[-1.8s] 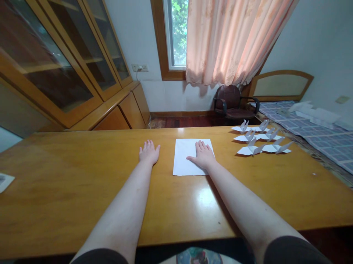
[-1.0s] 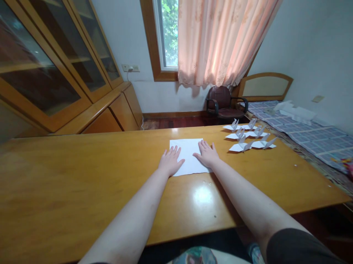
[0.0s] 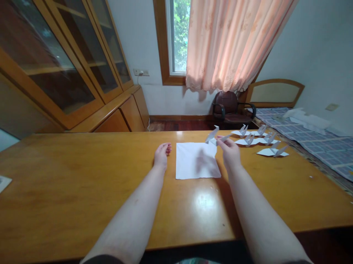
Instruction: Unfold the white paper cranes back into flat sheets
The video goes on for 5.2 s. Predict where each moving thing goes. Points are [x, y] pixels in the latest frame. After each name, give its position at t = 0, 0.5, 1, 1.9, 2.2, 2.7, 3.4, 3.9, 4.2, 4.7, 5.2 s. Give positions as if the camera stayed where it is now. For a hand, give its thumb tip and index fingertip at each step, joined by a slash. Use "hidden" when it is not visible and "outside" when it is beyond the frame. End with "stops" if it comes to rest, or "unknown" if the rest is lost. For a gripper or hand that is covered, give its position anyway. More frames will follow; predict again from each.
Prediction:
white paper crane: [215, 140] [191, 153] [191, 156] [191, 156] [192, 155] [191, 156] [189, 158] [189, 156] [189, 156] [189, 155] [187, 150]
left hand: [168, 146]/[170, 145] [179, 146]/[179, 140] [184, 150]/[184, 145] [185, 151]/[185, 149] [186, 152]/[185, 148] [184, 151]/[185, 149] [186, 150]/[184, 150] [181, 148]/[182, 145] [186, 152]/[187, 149] [186, 151]/[185, 150] [183, 149]/[180, 149]
right hand: [218, 142]/[216, 141] [195, 151]/[193, 151] [193, 153]/[191, 153] [194, 152]/[192, 153] [194, 153]/[192, 153] [194, 152]/[192, 153] [192, 153]/[190, 154] [195, 150]/[192, 149] [193, 151]/[192, 150] [194, 150]/[194, 150] [192, 154]/[194, 143]

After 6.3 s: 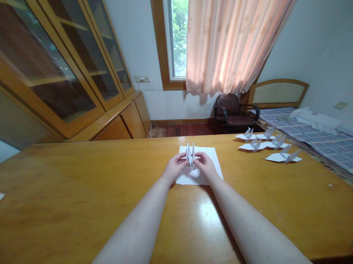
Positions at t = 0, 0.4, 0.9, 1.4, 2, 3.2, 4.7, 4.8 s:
white paper crane: [190, 156] [188, 156] [189, 157] [188, 156] [189, 158] [189, 164] [189, 164] [184, 167]
left hand: [191, 162]/[189, 154] [189, 162]/[185, 155] [190, 163]/[189, 157] [190, 162]/[186, 159] [186, 162]/[187, 153] [187, 163]/[186, 164] [187, 158]/[184, 150] [188, 160]/[183, 150]
right hand: [193, 160]/[195, 156] [188, 167]/[191, 157] [190, 165]/[192, 159] [190, 165]/[194, 160] [189, 165]/[191, 157] [193, 161]/[192, 166] [191, 162]/[191, 162] [190, 163]/[191, 164]

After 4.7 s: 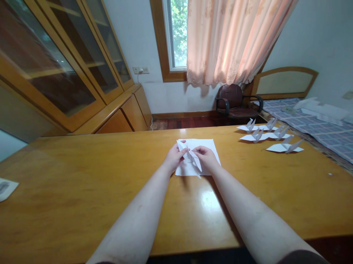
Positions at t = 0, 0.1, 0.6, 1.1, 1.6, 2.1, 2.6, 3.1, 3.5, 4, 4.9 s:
white paper crane: [190, 155] [185, 157] [187, 149] [186, 146] [191, 149] stops
left hand: [188, 149]/[185, 141] [189, 151]/[184, 141] [192, 157]/[193, 145] [188, 151]/[186, 145] [191, 155]/[190, 143] [190, 153]/[187, 141] [188, 153]/[187, 139] [188, 152]/[190, 144] [188, 153]/[189, 148] [185, 152]/[187, 146] [189, 151]/[187, 149]
right hand: [192, 153]/[192, 153] [191, 153]/[192, 154] [196, 149]/[198, 148] [192, 153]/[193, 149] [191, 154]/[193, 149] [193, 152]/[191, 150] [193, 152]/[196, 147] [192, 153]/[197, 152] [191, 154]/[197, 153] [191, 154]/[196, 153] [195, 150]/[197, 150]

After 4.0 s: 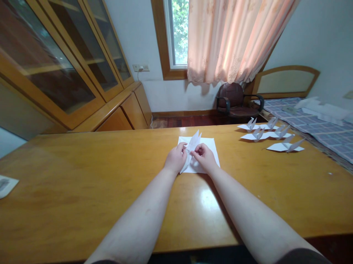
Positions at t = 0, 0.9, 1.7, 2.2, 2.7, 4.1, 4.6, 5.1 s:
left hand: [185, 151]/[187, 144] [189, 149]/[188, 147] [191, 149]/[188, 147] [191, 149]/[184, 145] [193, 151]/[190, 146] [187, 147]/[192, 145] [190, 148]/[191, 150] [192, 152]/[187, 144]
right hand: [192, 152]/[196, 151] [195, 148]/[197, 148] [194, 149]/[195, 148] [196, 147]/[195, 151] [192, 151]/[193, 152] [191, 154]/[191, 146] [194, 148]/[195, 149] [195, 148]/[194, 150]

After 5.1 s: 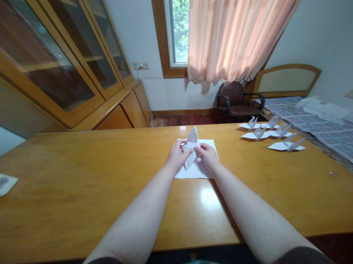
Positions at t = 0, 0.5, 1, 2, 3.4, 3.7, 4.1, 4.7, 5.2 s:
left hand: [192, 151]/[188, 143] [187, 146]/[183, 142] [191, 149]/[186, 143] stops

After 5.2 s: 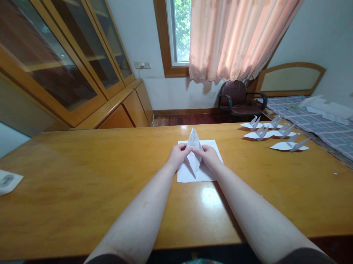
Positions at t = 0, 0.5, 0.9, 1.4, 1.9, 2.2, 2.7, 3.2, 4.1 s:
white paper crane: [194, 152] [197, 146] [199, 145] [196, 149] [195, 149] [195, 149] [194, 148] [192, 149] [193, 151]
left hand: [193, 148]/[193, 147] [197, 157]/[197, 152] [198, 161]/[198, 150] [191, 147]/[192, 147] [192, 149]/[189, 148] [194, 152]/[191, 151] [189, 149]/[189, 150] [187, 148]/[186, 142] [190, 152]/[189, 142]
right hand: [193, 150]/[194, 152] [198, 146]/[197, 146] [200, 145]/[199, 145] [196, 147]/[195, 149] [197, 146]/[199, 153] [197, 146]/[199, 153] [197, 146]/[197, 152] [196, 148]/[197, 154] [199, 145]/[202, 144]

